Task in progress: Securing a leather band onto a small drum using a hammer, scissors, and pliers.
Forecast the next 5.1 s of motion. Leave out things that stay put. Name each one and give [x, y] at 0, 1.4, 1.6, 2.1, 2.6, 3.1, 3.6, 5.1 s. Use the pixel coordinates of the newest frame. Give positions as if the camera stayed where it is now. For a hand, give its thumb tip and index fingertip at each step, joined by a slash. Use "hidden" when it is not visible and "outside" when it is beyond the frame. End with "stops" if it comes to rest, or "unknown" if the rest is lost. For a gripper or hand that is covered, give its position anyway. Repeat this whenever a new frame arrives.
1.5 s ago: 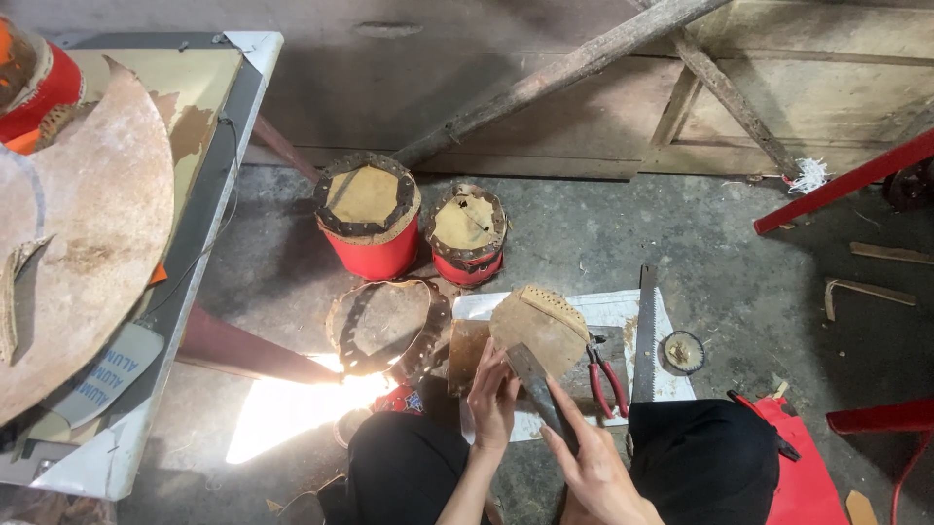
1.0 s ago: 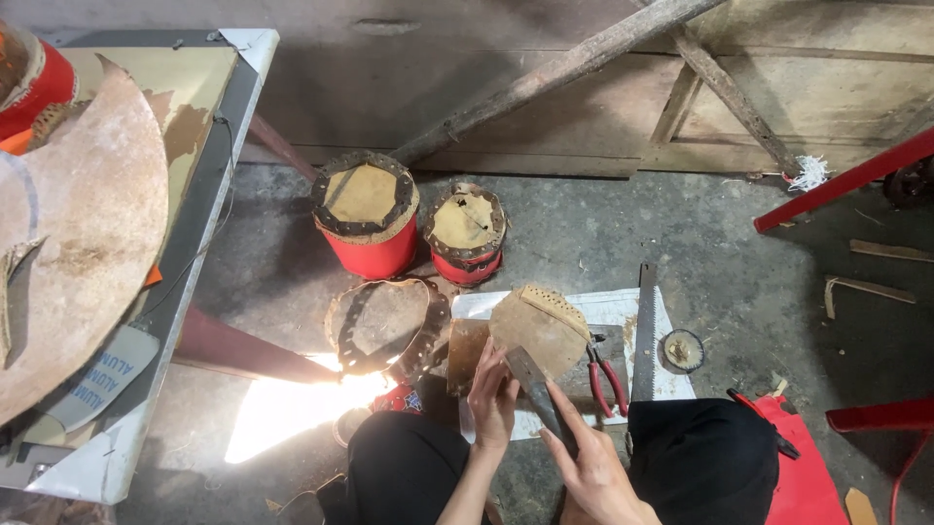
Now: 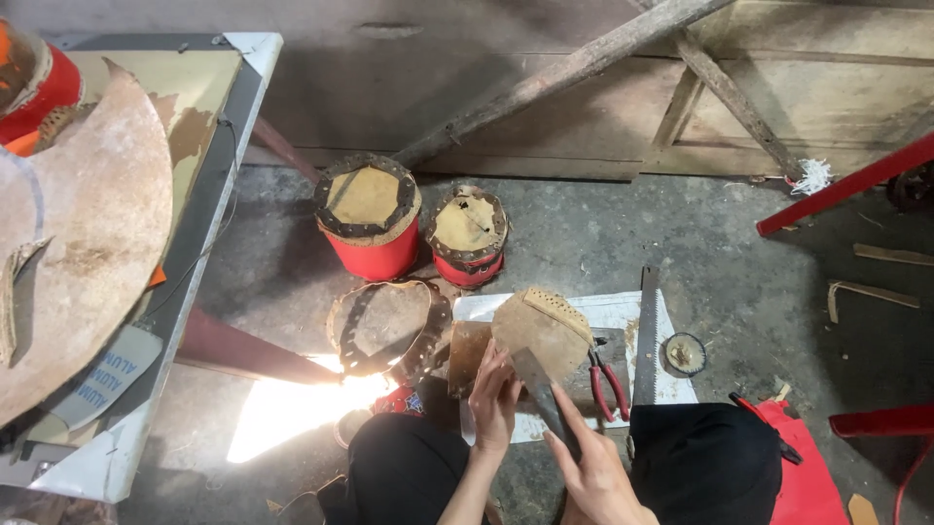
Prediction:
claw hammer: [546, 401] [560, 400] [554, 398] [559, 389] [559, 387] [561, 381] [569, 374] [556, 386]
right hand: [552, 446]/[556, 389] [563, 445]/[571, 391] [557, 441]/[563, 387] [560, 432]/[568, 378] [562, 432]/[566, 373] [566, 429]/[573, 375] [569, 413]/[573, 362] [562, 429]/[566, 375]

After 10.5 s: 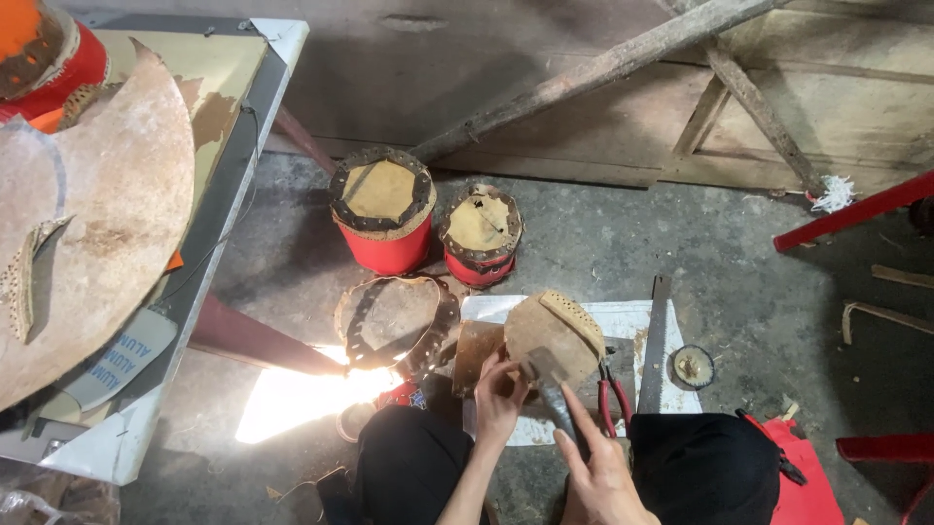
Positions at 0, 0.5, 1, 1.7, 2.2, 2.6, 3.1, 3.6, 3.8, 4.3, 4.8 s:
claw hammer: [559, 398] [561, 397] [563, 394] [562, 398] [562, 399] [577, 389] [564, 393] [563, 390] [564, 390] [554, 394] [556, 393]
right hand: [560, 441]/[564, 388] [566, 440]/[569, 386] [568, 441]/[574, 388] [568, 444]/[574, 390] [568, 441]/[572, 389] [574, 430]/[581, 380] [566, 433]/[570, 383] stops

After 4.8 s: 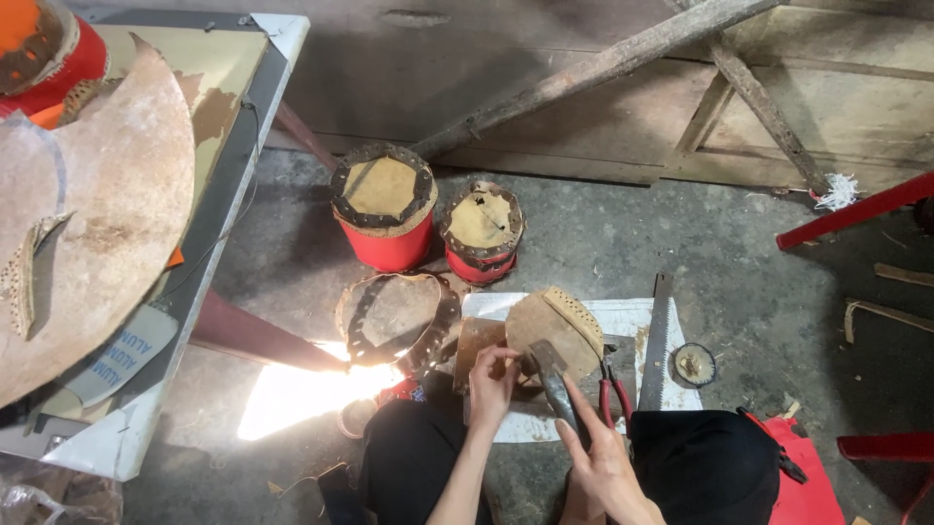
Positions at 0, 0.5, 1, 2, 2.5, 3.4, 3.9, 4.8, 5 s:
claw hammer: [556, 391] [554, 392] [550, 392] [562, 390] [558, 389] [553, 388] [596, 390] [641, 427] [639, 427]
right hand: [562, 429]/[566, 378] [560, 435]/[564, 383] [559, 437]/[560, 384] [567, 437]/[572, 385] [565, 435]/[570, 380] [562, 434]/[565, 383] [595, 437]/[603, 381] [642, 475]/[652, 422] [640, 476]/[651, 422]

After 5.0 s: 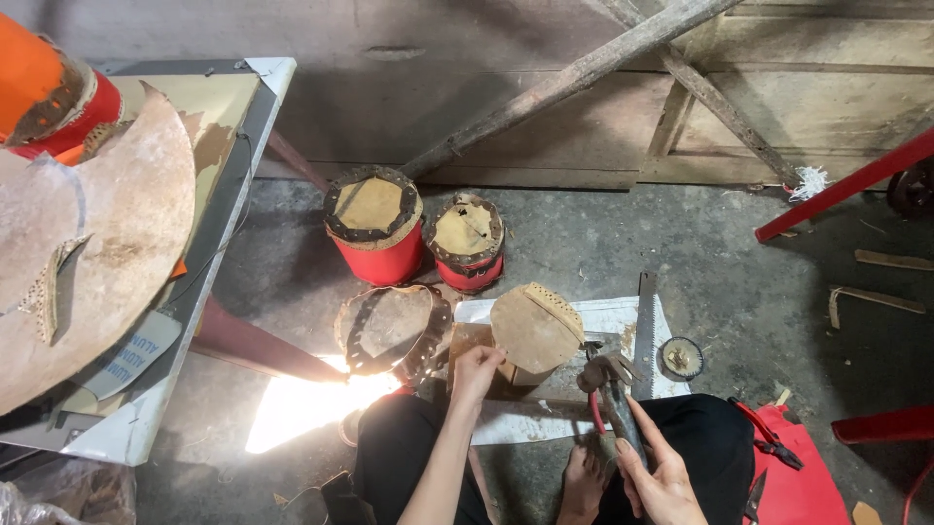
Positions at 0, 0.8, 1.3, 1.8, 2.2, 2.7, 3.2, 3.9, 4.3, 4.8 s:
claw hammer: [617, 403] [610, 401] [576, 380] [569, 379] [566, 379] hidden hidden [770, 496] [742, 512] [677, 473]
left hand: [500, 353]/[502, 361] [506, 366]/[506, 361] [510, 355]/[512, 349] [510, 341]/[509, 337] [507, 342]/[505, 338] [508, 345]/[508, 343] [509, 346]/[507, 345] [494, 348]/[490, 341] stops
right hand: [619, 447]/[629, 397] [611, 444]/[617, 394] [576, 418]/[578, 367] [568, 414]/[571, 366] [565, 415]/[568, 367] unknown

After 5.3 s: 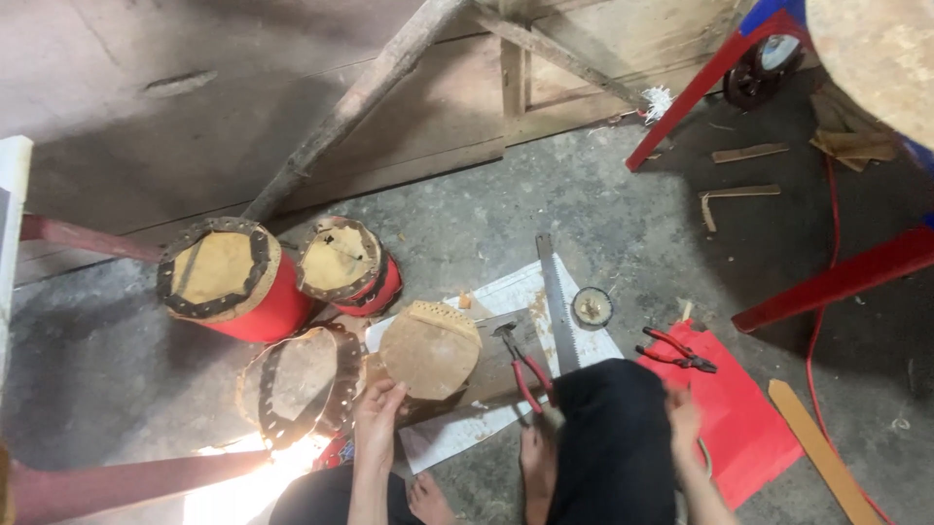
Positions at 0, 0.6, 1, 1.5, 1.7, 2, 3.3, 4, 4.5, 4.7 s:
red-handled pincer pliers: [522, 367] [522, 367] [519, 369] [536, 388] [485, 423] [452, 417] [441, 388] [440, 387] [448, 378] [442, 378]
right hand: [676, 392]/[663, 392] [513, 400]/[532, 356] [528, 395]/[537, 380] [541, 393]/[517, 382] [511, 427]/[485, 412] [487, 405]/[488, 393] [475, 361]/[473, 351] [457, 382]/[481, 377] [483, 368]/[494, 359] [475, 371]/[479, 362]

